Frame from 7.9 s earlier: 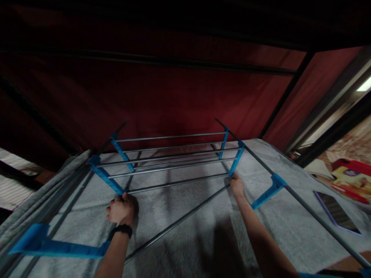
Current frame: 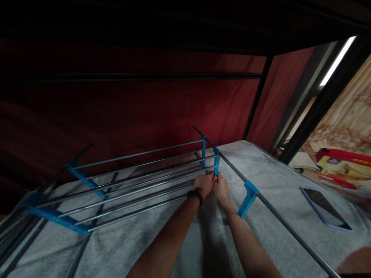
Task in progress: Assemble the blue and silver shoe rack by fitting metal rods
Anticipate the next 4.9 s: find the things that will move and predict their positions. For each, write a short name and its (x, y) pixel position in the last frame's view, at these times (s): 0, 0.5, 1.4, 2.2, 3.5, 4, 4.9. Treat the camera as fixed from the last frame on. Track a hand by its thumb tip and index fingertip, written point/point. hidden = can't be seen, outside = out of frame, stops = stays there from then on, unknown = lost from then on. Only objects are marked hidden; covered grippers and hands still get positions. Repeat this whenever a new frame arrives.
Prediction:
left hand: (216, 178)/(214, 177) (215, 176)/(214, 176) (214, 177)/(214, 177) (213, 177)/(213, 180) (76, 228)/(83, 225) (98, 236)/(90, 228) (181, 199)/(187, 192)

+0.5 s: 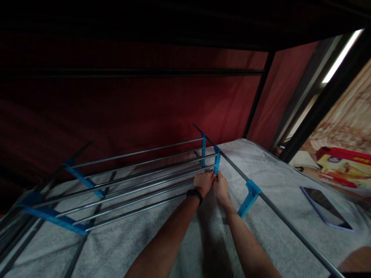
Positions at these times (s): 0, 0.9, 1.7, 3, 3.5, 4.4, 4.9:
silver metal rod: (152, 194) (151, 195) (153, 194) (146, 200) stops
left hand: (215, 176)/(213, 175) (213, 176)/(213, 176) (212, 176)/(212, 179) (72, 228)/(79, 225) (95, 237)/(87, 229) (180, 198)/(186, 191) (180, 198)/(187, 190)

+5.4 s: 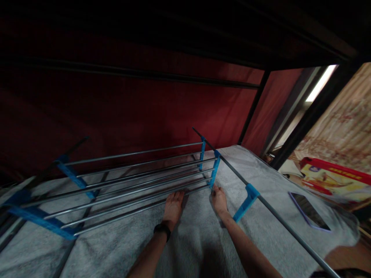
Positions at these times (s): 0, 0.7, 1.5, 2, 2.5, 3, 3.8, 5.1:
blue and silver shoe rack: (148, 186) (145, 185) (159, 183) (154, 190) (159, 187) stops
left hand: (177, 201)/(185, 193) (177, 201)/(184, 192) (181, 202)/(184, 194) (76, 252)/(68, 244) (70, 256)/(71, 243) (74, 245)/(73, 244) (75, 245)/(76, 244) (74, 244)/(77, 244)
right hand: (216, 195)/(212, 186) (214, 195)/(211, 185) (213, 196)/(214, 187) (209, 198)/(211, 190) (154, 214)/(149, 209) (157, 211)/(146, 209) stops

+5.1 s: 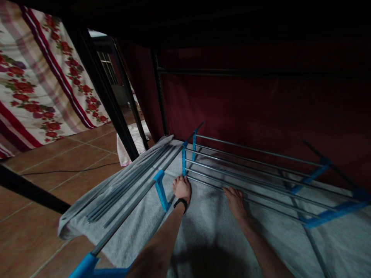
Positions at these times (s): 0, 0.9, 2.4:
right hand: (230, 196)/(221, 189) (227, 194)/(220, 186) (254, 264)/(247, 248)

